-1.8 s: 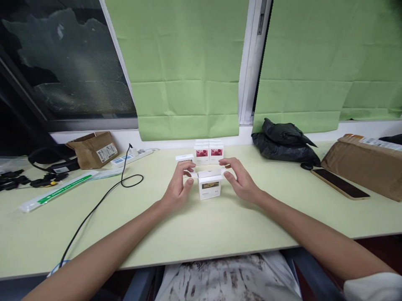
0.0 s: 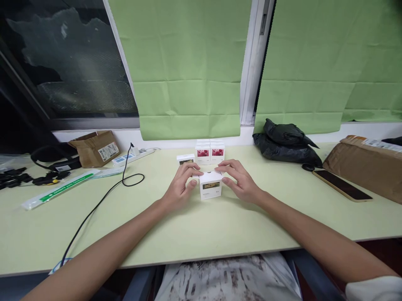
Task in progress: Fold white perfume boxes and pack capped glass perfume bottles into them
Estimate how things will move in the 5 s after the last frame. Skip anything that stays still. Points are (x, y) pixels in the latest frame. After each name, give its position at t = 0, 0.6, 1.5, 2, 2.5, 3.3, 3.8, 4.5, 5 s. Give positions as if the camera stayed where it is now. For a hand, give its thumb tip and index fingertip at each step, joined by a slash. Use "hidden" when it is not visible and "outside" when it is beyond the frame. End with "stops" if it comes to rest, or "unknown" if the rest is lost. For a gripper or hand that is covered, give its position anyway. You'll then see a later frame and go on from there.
left hand: (196, 181)/(204, 176) (193, 178)/(203, 176) (186, 173)/(196, 174) (193, 176)/(202, 176) (194, 175)/(202, 177) (203, 182)/(200, 173) stops
right hand: (224, 179)/(216, 171) (229, 173)/(220, 168) (227, 173)/(218, 172) (228, 171)/(218, 172) (223, 180)/(219, 168) (223, 175)/(218, 172) (222, 175)/(217, 174) (219, 181)/(214, 174) (216, 188)/(214, 170)

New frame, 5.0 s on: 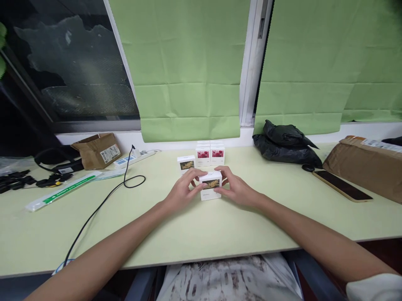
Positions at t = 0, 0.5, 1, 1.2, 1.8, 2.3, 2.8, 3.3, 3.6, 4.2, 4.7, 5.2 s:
white perfume carton with gold picture: (211, 186) (217, 175) (223, 168) (222, 167) (223, 167) (221, 166) (220, 167) (219, 164) (218, 161) (218, 159) (217, 156) (217, 155)
white perfume carton with gold picture: (187, 165) (187, 165) (194, 167) (201, 167) (205, 167) (204, 167) (203, 167) (202, 165) (202, 163) (202, 160) (202, 157) (202, 155)
left hand: (203, 184)/(206, 175) (183, 170)/(173, 160) (187, 171)/(184, 163) (193, 173)/(193, 163) (198, 175)/(199, 164) (197, 175)/(197, 165) (198, 176)/(198, 168) (197, 173)/(196, 165) (198, 172)/(197, 162) (199, 167)/(197, 159) (200, 163)/(197, 157) (199, 162)/(196, 157)
right hand: (216, 189)/(214, 171) (223, 179)/(224, 160) (228, 171)/(231, 161) (228, 170)/(231, 162) (228, 170)/(229, 163) (226, 170)/(229, 163) (229, 168)/(228, 168) (227, 168)/(226, 163) (224, 169)/(223, 161) (222, 169)/(220, 158) (220, 164)/(220, 155) (221, 163)/(219, 155)

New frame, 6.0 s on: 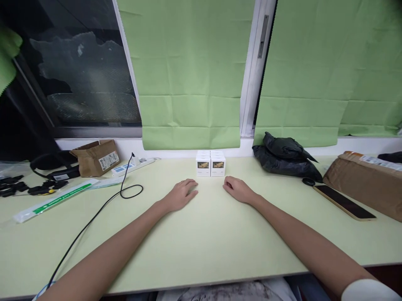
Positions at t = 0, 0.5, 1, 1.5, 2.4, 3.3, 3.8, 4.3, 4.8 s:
left hand: (197, 191)/(199, 186) (198, 191)/(200, 186) (197, 192)/(199, 186) (197, 192)/(200, 186) (197, 191)/(199, 186) (197, 188)/(198, 182) (199, 171)/(198, 156) (202, 174)/(200, 158) (200, 175)/(199, 160)

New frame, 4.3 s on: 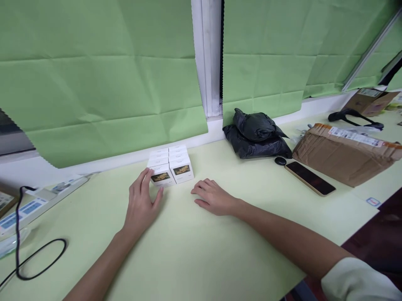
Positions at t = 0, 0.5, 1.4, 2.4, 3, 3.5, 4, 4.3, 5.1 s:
white perfume carton with gold picture: (161, 176) (161, 178) (165, 188) (174, 200) stops
left hand: (163, 190)/(153, 170) (160, 191)/(153, 172) (160, 191)/(158, 179) (169, 205)/(168, 188) stops
right hand: (197, 201)/(192, 195) (197, 201)/(192, 196) (199, 200)/(194, 195) (185, 207)/(182, 193) (187, 209)/(183, 195) (188, 210)/(183, 189) stops

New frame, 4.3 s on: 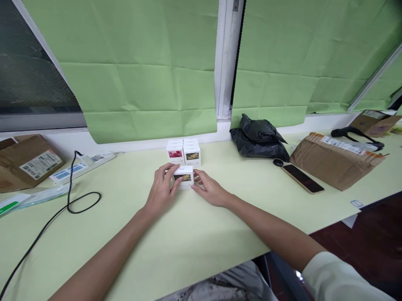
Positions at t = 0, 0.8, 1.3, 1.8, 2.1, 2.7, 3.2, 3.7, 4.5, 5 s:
left hand: (180, 179)/(180, 165) (180, 179)/(180, 165) (180, 179)/(178, 166) (180, 179)/(177, 166) (180, 179)/(177, 166) (181, 180)/(177, 165) (181, 180)/(176, 165) (181, 180)/(177, 166) (182, 181)/(178, 166) (191, 188)/(177, 166)

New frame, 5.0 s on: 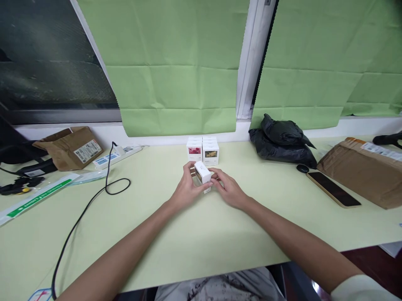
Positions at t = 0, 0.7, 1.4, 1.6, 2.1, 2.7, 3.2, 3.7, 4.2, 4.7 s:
white perfume carton with gold picture: (202, 176) (208, 176) (206, 178) (204, 177) (202, 174) (203, 178) (197, 177) (185, 180) (177, 167) (182, 169)
left hand: (210, 183)/(197, 161) (210, 182)/(206, 173) (215, 190)/(208, 167) (210, 188)/(205, 167) (206, 183)/(198, 163) (206, 186)/(207, 166) (199, 187)/(203, 166) (185, 192)/(189, 173) (182, 171)/(180, 157) (180, 165)/(186, 164)
right hand: (214, 180)/(209, 170) (216, 176)/(211, 164) (216, 173)/(217, 177) (221, 170)/(218, 170) (219, 178)/(215, 181) (217, 178)/(217, 178) (222, 170)/(224, 171) (224, 177)/(223, 171) (227, 176)/(223, 173) (229, 170)/(224, 165)

